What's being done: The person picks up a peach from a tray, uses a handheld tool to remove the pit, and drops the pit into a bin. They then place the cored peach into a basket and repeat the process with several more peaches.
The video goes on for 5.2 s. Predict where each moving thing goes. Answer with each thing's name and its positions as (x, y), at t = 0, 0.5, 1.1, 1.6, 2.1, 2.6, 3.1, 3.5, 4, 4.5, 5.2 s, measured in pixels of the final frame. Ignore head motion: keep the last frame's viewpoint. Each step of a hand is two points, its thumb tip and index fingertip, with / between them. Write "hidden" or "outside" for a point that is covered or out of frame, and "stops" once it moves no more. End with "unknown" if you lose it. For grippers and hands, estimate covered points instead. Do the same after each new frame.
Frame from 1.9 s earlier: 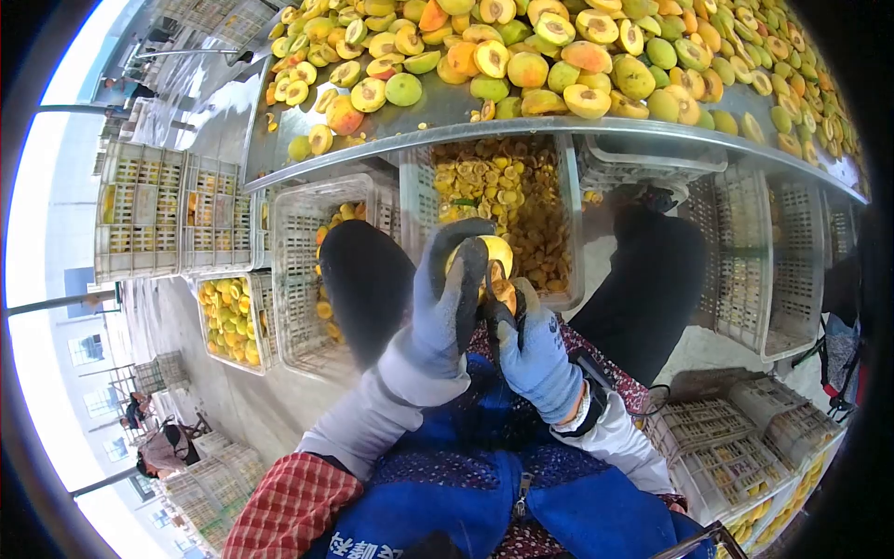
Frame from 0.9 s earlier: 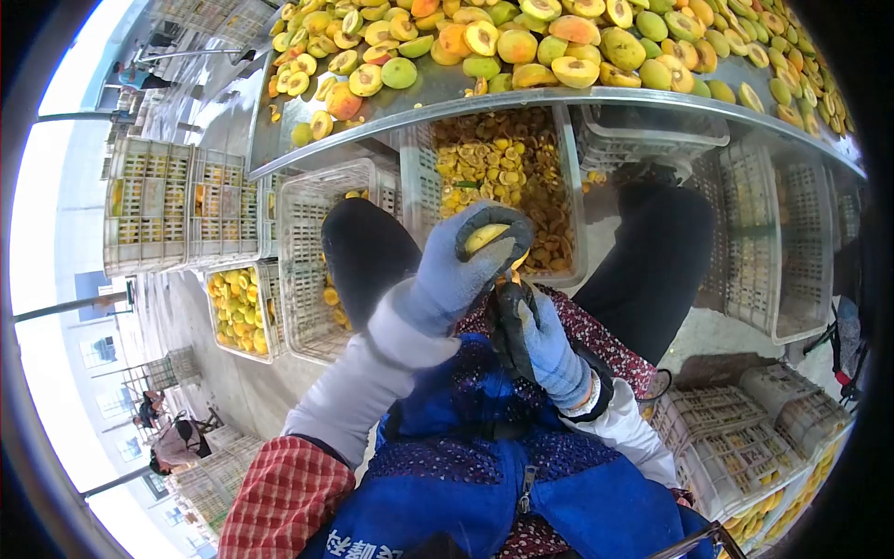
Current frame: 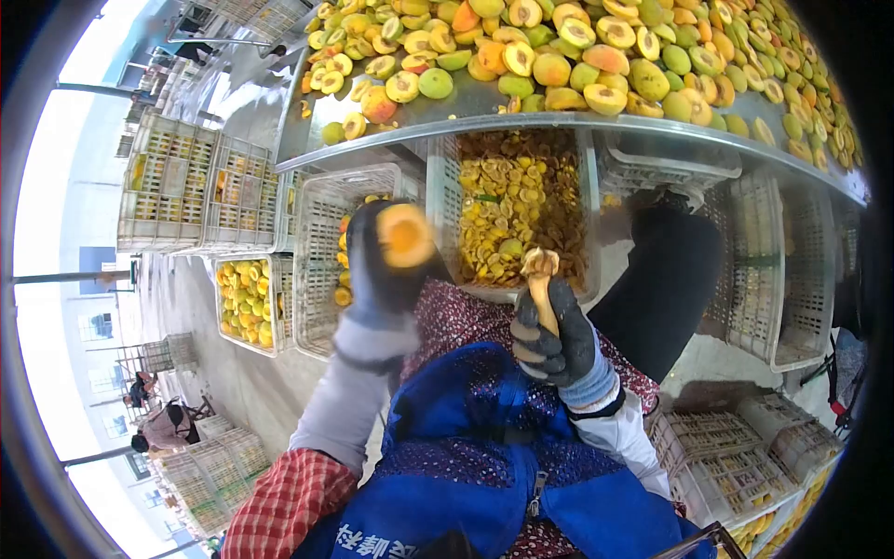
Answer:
wooden-handled pitting tool: (541, 296) (531, 270) (547, 219) (525, 260) (522, 281) (533, 288) (529, 302) (556, 279) (553, 238) (519, 250) (518, 287)
green-skinned peach half: (434, 84) (435, 79) (518, 168) (515, 221) (523, 245) (536, 250) (485, 244) hidden hidden hidden hidden
yellow-green peach half: (402, 87) (402, 87) (402, 87) (402, 87) (402, 87) (402, 87) (402, 87) (402, 87) (437, 107) (496, 200) (514, 255)
left hand: (375, 222)/(395, 209) (442, 92)/(415, 69) (503, 157)/(515, 130) (503, 212)/(508, 188) (515, 222)/(530, 216) (526, 237)/(538, 226) (483, 230)/(484, 218) (335, 187)/(328, 180) (437, 114)/(415, 96) (489, 188)/(502, 181) (508, 235)/(518, 228)
right hand: (561, 281)/(530, 311) (543, 252)/(520, 284) (558, 233)/(535, 242) (517, 288)/(532, 252) (508, 311)/(520, 279) (548, 276)/(531, 311) (548, 283)/(518, 312) (564, 260)/(536, 291) (565, 229)/(539, 253) (524, 274)/(537, 232) (510, 312)/(527, 275)

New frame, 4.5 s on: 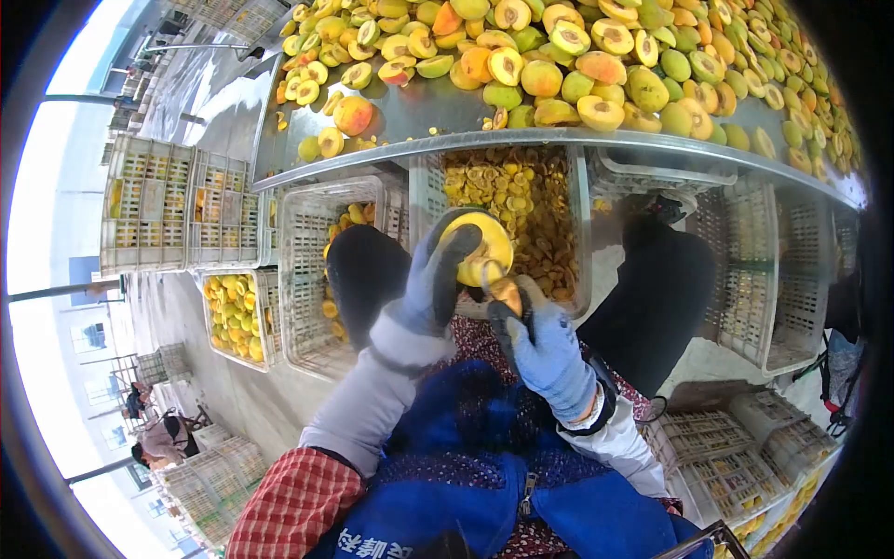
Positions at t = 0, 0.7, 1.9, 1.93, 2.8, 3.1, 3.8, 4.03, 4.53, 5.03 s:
wooden-handled pitting tool: (506, 293) (505, 330) (529, 332) (531, 332) (525, 343) (554, 324) (515, 297) (536, 279) (547, 282) (547, 270)
yellow-green peach half: (481, 247) (502, 299) (510, 300) (510, 301) (541, 301) (489, 298) hidden hidden hidden hidden
red-orange peach half: (353, 115) (353, 115) (353, 115) (353, 115) (353, 115) (353, 115) (353, 114) (366, 104) (344, 114) (452, 152)
left hand: (474, 231)/(488, 216) (494, 281)/(505, 269) (517, 303)/(513, 268) (518, 302)/(515, 268) (544, 276)/(556, 271) (464, 255)/(499, 263) (360, 129)/(337, 118) (379, 116)/(352, 84) (360, 121)/(320, 102) (429, 151)/(446, 128)
right hand: (511, 319)/(525, 274) (497, 355)/(515, 316) (509, 354)/(531, 312) (509, 353)/(531, 311) (544, 329)/(516, 370) (567, 311)/(548, 353) (527, 281)/(507, 314) (547, 267)/(525, 296) (556, 267)/(534, 295) (558, 265)/(531, 288)

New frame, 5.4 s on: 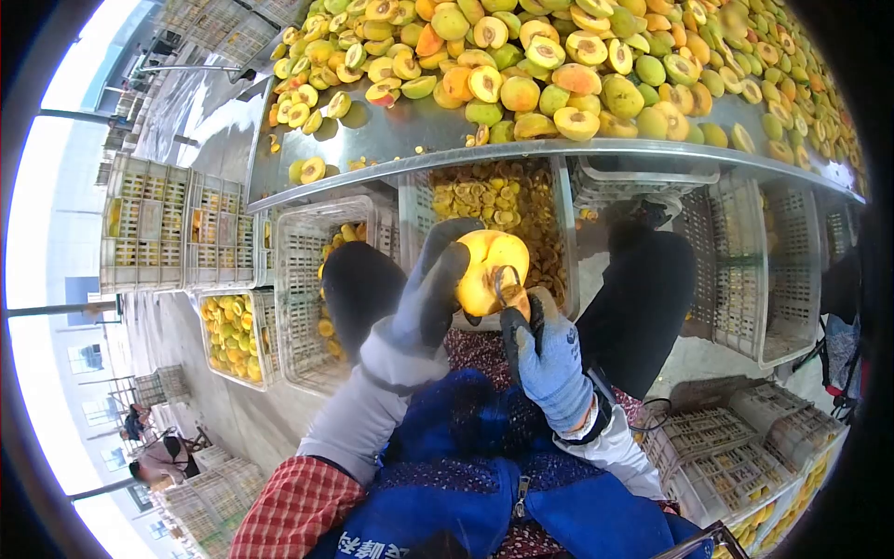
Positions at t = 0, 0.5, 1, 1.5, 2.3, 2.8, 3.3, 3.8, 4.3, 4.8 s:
wooden-handled pitting tool: (514, 298) (513, 325) (519, 333) (521, 332) (507, 339) (513, 341) (510, 336) (515, 364) (520, 359) (511, 355)
red-orange peach half: (490, 271) (486, 313) (485, 323) (488, 323) (494, 314) (504, 311) (504, 320) (509, 315) (513, 314) (507, 321)
left hand: (455, 253)/(478, 225) (471, 283)/(501, 272) (462, 302)/(501, 284) (487, 307)/(500, 275) (514, 319)/(513, 280) (520, 321)/(525, 296) (519, 317)/(525, 287) (519, 322)/(529, 289) (522, 327)/(536, 292) (509, 315)/(522, 286)
right hand: (514, 329)/(523, 299) (511, 345)/(523, 327) (520, 353)/(531, 338) (512, 359)/(523, 328) (512, 360)/(499, 346) (514, 356)/(496, 354) (528, 330)/(512, 346) (524, 341)/(519, 378) (533, 333)/(521, 371) (525, 339)/(512, 379)

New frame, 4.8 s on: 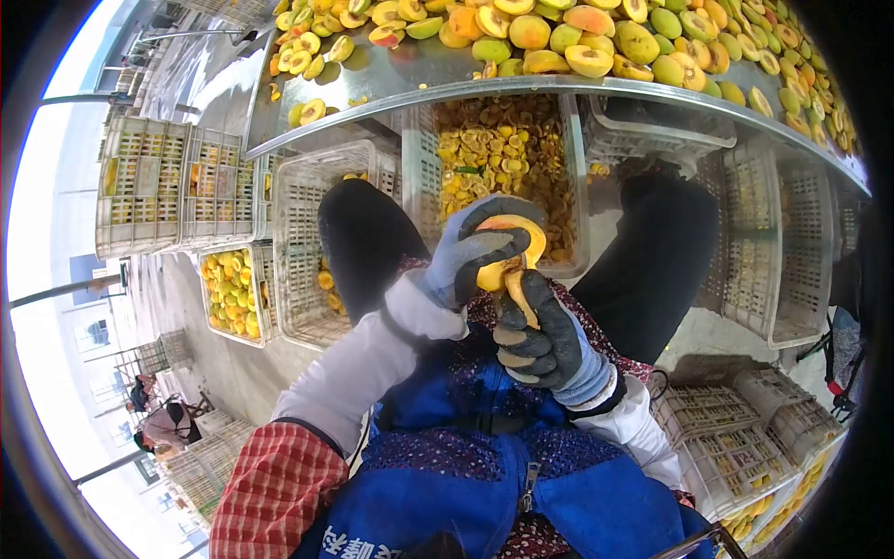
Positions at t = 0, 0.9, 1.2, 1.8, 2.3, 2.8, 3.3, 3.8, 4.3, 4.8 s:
wooden-handled pitting tool: (517, 292) (511, 302) (523, 287) (520, 299) (523, 278) (492, 262) (532, 224) (504, 195) (497, 244) (494, 296)
red-orange peach half: (513, 247) (511, 253) (521, 237) (533, 249) (371, 243) hidden hidden hidden hidden hidden
small yellow peach half: (313, 112) (313, 112) (313, 112) (313, 112) (313, 112) (313, 112) (313, 107) (468, 166) (485, 211) (480, 234)
left hand: (516, 243)/(530, 214) (524, 251)/(539, 223) (524, 227)/(533, 207) (515, 225)/(525, 208) (319, 231)/(342, 206) (398, 220)/(395, 199) (321, 100)/(300, 98) (473, 147)/(478, 132) (471, 190)/(490, 180) (489, 227)/(507, 205)
right hand: (532, 275)/(517, 319) (526, 278)/(508, 326) (536, 271)/(511, 311) (543, 282)/(513, 321) (544, 264)/(510, 295) (514, 245)/(480, 281) (549, 211)/(518, 237) (506, 222)/(503, 195) (494, 274)/(506, 230) (510, 278)/(471, 304)

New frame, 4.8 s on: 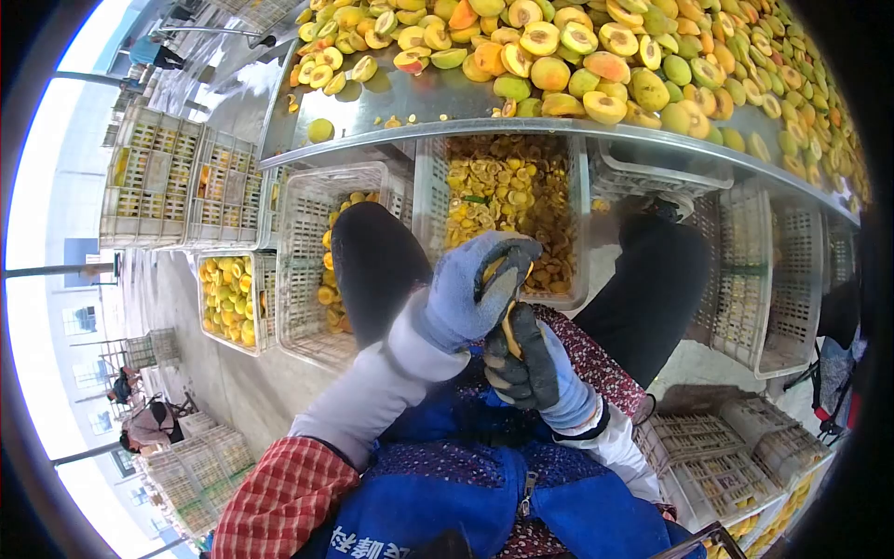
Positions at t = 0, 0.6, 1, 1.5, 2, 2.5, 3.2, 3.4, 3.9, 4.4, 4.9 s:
wooden-handled pitting tool: (508, 327) (534, 303) (528, 274) (566, 259) (580, 264) (551, 250) (521, 287) (531, 290) (532, 311) (526, 302) (556, 263)
small yellow peach half: (501, 270) (332, 251) hidden hidden hidden hidden hidden hidden hidden hidden hidden
orange-yellow peach half: hidden hidden hidden hidden (478, 54) (516, 220) (514, 257) (526, 257) (534, 272) (339, 255) hidden
left hand: (511, 265)/(527, 245) (333, 249)/(321, 232) (550, 101)/(543, 69) (599, 98)/(607, 65) (492, 66)/(473, 38) (506, 190)/(516, 179) (492, 243)/(503, 221) (511, 256)/(520, 219) (523, 249)/(538, 235) (336, 249)/(328, 227) (536, 115)/(506, 91)
right hand: (525, 311)/(486, 333) (549, 287)/(527, 317) (542, 260)/(517, 285) (582, 248)/(555, 261) (595, 253)/(569, 267) (550, 278)/(553, 257) (516, 312)/(532, 281) (518, 321)/(512, 297) (549, 299)/(527, 332) (547, 281)/(514, 310) (570, 245)/(540, 272)

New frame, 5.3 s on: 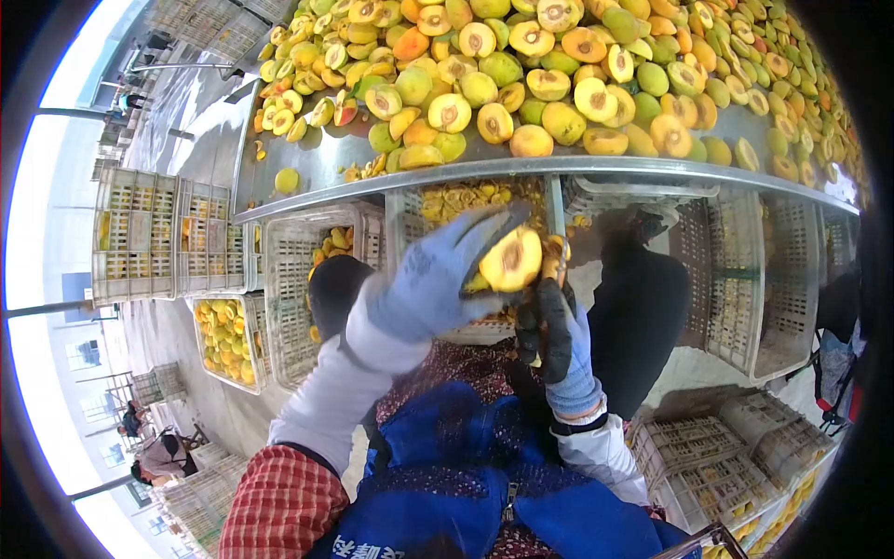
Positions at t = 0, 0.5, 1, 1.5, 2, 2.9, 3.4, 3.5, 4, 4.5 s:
wooden-handled pitting tool: (555, 275) (512, 320) (508, 339) (486, 353) (470, 371) (482, 370) (480, 382) (475, 378) (488, 367) (502, 321)
yellow peach half: (510, 260) (451, 316) (454, 348) (452, 340) (459, 348) (479, 350) (484, 338) (479, 332) (270, 306) hidden
left hand: (502, 296)/(509, 211) (418, 300)/(449, 286) (466, 346)/(461, 323) (440, 329)/(456, 311) (436, 345)/(449, 320) (462, 348)/(473, 325) (470, 325)/(485, 314) (461, 319)/(479, 312) (279, 301)/(274, 287) (430, 163)/(421, 134)
right hand: (548, 287)/(532, 287) (504, 345)/(507, 322) (497, 369)/(499, 341) (477, 381)/(482, 352) (466, 392)/(478, 371) (471, 394)/(484, 363) (498, 363)/(478, 400) (493, 360)/(472, 397) (505, 349)/(478, 383) (516, 306)/(491, 331)

